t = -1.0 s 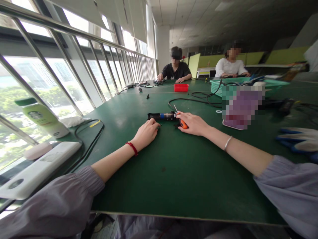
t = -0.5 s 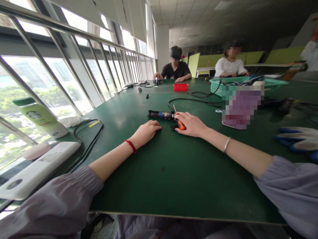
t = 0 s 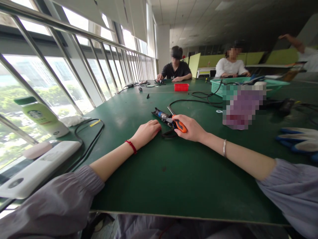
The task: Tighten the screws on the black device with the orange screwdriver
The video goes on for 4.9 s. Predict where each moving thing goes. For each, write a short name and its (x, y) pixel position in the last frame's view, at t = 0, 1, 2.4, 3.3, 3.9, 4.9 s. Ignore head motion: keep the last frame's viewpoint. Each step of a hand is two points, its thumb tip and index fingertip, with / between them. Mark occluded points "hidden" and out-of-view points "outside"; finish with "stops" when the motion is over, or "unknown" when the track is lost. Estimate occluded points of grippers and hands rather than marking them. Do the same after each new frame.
orange screwdriver: (177, 122) (172, 126) (172, 126) (175, 125) stops
left hand: (159, 129)/(160, 131) (162, 120)/(164, 119) (162, 121)/(164, 121) (163, 120)/(166, 121) (161, 133)/(164, 134) (161, 130)/(165, 129)

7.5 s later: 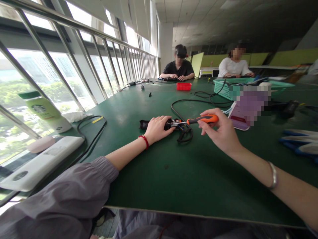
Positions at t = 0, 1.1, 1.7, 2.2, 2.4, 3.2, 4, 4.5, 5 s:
orange screwdriver: (198, 120) (201, 119) (200, 119) (201, 119) (199, 120) (202, 129) (201, 130) (200, 130) (196, 126)
left hand: (174, 128)/(171, 119) (175, 128)/(177, 119) (175, 127)/(177, 118) (175, 127)/(178, 119) (175, 127)/(177, 119) (174, 129)/(176, 117) (174, 130)/(174, 122) stops
right hand: (199, 123)/(200, 118) (208, 117)/(206, 117) (207, 117)/(205, 116) (206, 119)/(205, 114) (202, 123)/(204, 112) (204, 128)/(205, 121) (201, 132)/(203, 122) (199, 133)/(202, 125) (199, 132)/(201, 120)

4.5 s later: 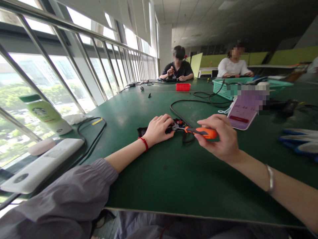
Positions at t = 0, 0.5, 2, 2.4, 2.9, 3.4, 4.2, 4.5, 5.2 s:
orange screwdriver: (196, 131) (193, 127) (194, 124) (195, 122) (194, 124) (195, 124) (197, 123) (197, 128) (196, 128)
right hand: (196, 134)/(198, 126) (195, 133)/(197, 122) (197, 129)/(199, 116) (199, 128)/(201, 114) (198, 129)/(199, 117) (199, 128)/(199, 118) (198, 126)/(201, 114) (195, 127)/(197, 118) (195, 128)/(197, 118)

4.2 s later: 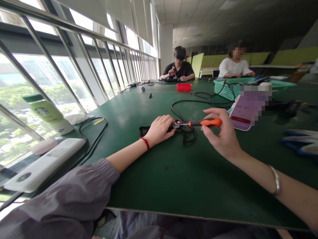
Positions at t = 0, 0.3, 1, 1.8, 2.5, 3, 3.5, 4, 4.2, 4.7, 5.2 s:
orange screwdriver: (199, 123) (199, 128) (199, 128) (198, 125) (199, 130) (200, 130) (199, 131) (200, 127) (200, 129) (201, 131) (205, 129)
left hand: (175, 129)/(173, 126) (175, 129)/(173, 126) (175, 129)/(173, 126) (174, 130)/(169, 124) (175, 129)/(168, 122) (175, 129)/(169, 122) (175, 129)/(169, 122) (175, 129)/(170, 121) stops
right hand: (201, 126)/(204, 114) (198, 128)/(200, 119) (197, 129)/(199, 118) (199, 129)/(202, 117) (197, 130)/(199, 122) (198, 130)/(199, 122) (197, 132)/(198, 121) (198, 129)/(201, 117) (198, 130)/(203, 113) (198, 130)/(203, 115) (199, 131)/(200, 117)

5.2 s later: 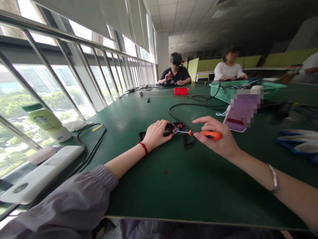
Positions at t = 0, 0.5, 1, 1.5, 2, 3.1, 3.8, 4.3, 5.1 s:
orange screwdriver: (199, 133) (199, 134) (198, 131) (198, 127) (200, 132) (197, 136) (196, 129) (197, 136) (198, 134)
right hand: (193, 135)/(194, 123) (193, 134)/(192, 123) (196, 132)/(198, 120) (198, 129)/(204, 116) (198, 129)/(201, 121) (195, 134)/(199, 119) stops

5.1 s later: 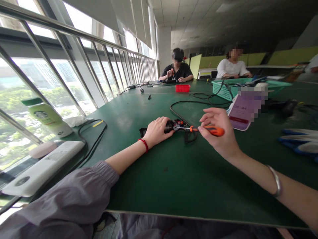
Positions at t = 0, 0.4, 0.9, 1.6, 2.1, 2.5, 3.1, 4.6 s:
orange screwdriver: (201, 130) (200, 130) (201, 130) (203, 130) (202, 124) (202, 121) (204, 124) (206, 125)
right hand: (198, 129)/(203, 115) (197, 129)/(202, 115) (197, 130)/(196, 128) (201, 128)/(199, 132) (201, 126)/(204, 112) (202, 123)/(208, 110) (206, 117)/(206, 121) (202, 122)/(205, 114)

